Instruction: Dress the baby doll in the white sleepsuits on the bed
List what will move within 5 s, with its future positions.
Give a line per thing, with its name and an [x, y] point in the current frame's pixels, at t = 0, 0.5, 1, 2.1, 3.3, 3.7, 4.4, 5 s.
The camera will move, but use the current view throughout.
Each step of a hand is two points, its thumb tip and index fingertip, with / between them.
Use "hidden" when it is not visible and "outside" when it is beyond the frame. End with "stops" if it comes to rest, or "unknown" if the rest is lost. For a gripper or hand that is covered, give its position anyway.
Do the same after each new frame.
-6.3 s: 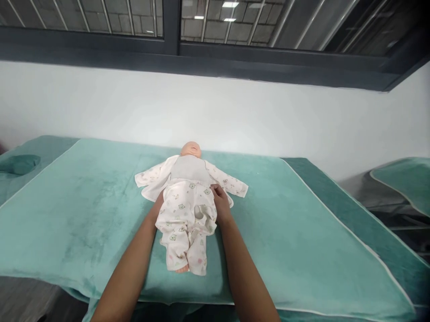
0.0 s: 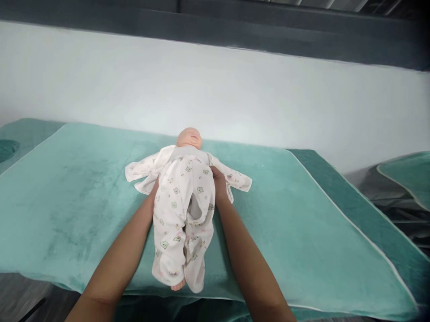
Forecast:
white patterned baby pants: [183, 217] [183, 213] [183, 214] [182, 210] [184, 222] [185, 227] [184, 220] [186, 218]
right hand: [204, 173]/[204, 175] [204, 172]/[205, 171] [214, 170]/[212, 167] [198, 152]/[199, 154] [206, 284]/[206, 291] [212, 299]/[213, 298] [192, 275]/[187, 265] [219, 221]/[211, 212]

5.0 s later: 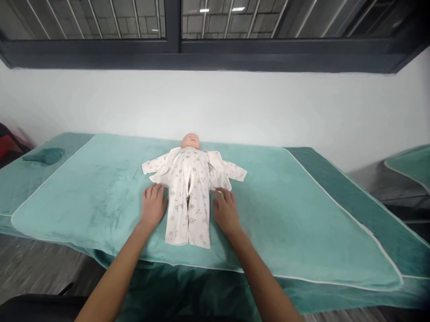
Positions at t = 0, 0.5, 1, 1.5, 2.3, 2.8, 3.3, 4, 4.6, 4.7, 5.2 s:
white patterned baby pants: [189, 199] [189, 199] [189, 195] [190, 194] [190, 219] stops
left hand: [164, 197]/[166, 188] [178, 184]/[180, 186] [179, 184]/[178, 188] [178, 182]/[179, 183] [173, 195]/[176, 196] [158, 180]/[155, 178] [154, 180]/[152, 179] [152, 182]/[150, 177] [152, 174]/[148, 171] [156, 171]/[153, 165] [181, 191]/[185, 187]
right hand: [217, 200]/[211, 193] [208, 194]/[201, 188] [203, 188]/[197, 188] [201, 194]/[199, 193] [214, 199]/[209, 207] [231, 189]/[233, 186] [215, 170]/[216, 174] [211, 198]/[207, 190] [210, 196]/[209, 197] [206, 196]/[204, 194] [207, 183]/[208, 186]

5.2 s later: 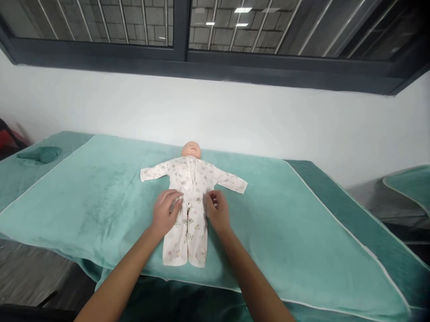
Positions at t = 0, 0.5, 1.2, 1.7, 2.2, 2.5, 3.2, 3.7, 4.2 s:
left hand: [180, 200]/[183, 196] [162, 179]/[161, 172] [138, 175]/[141, 164] [185, 158]/[186, 159] [186, 155]/[187, 157] [187, 157]/[189, 158] [187, 156]/[189, 155] stops
right hand: [207, 194]/[207, 196] [195, 158]/[196, 164] [193, 156]/[193, 161] [196, 151]/[194, 154] [190, 158]/[188, 157] [192, 157]/[193, 157] [191, 157]/[191, 157] stops

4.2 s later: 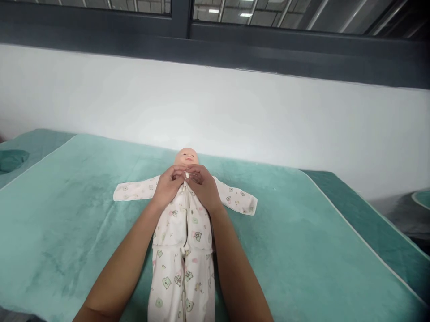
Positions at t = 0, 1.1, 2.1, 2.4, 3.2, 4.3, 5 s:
left hand: [186, 176]/[187, 170] [185, 176]/[187, 179] [188, 175]/[187, 173] [186, 178]/[189, 176] stops

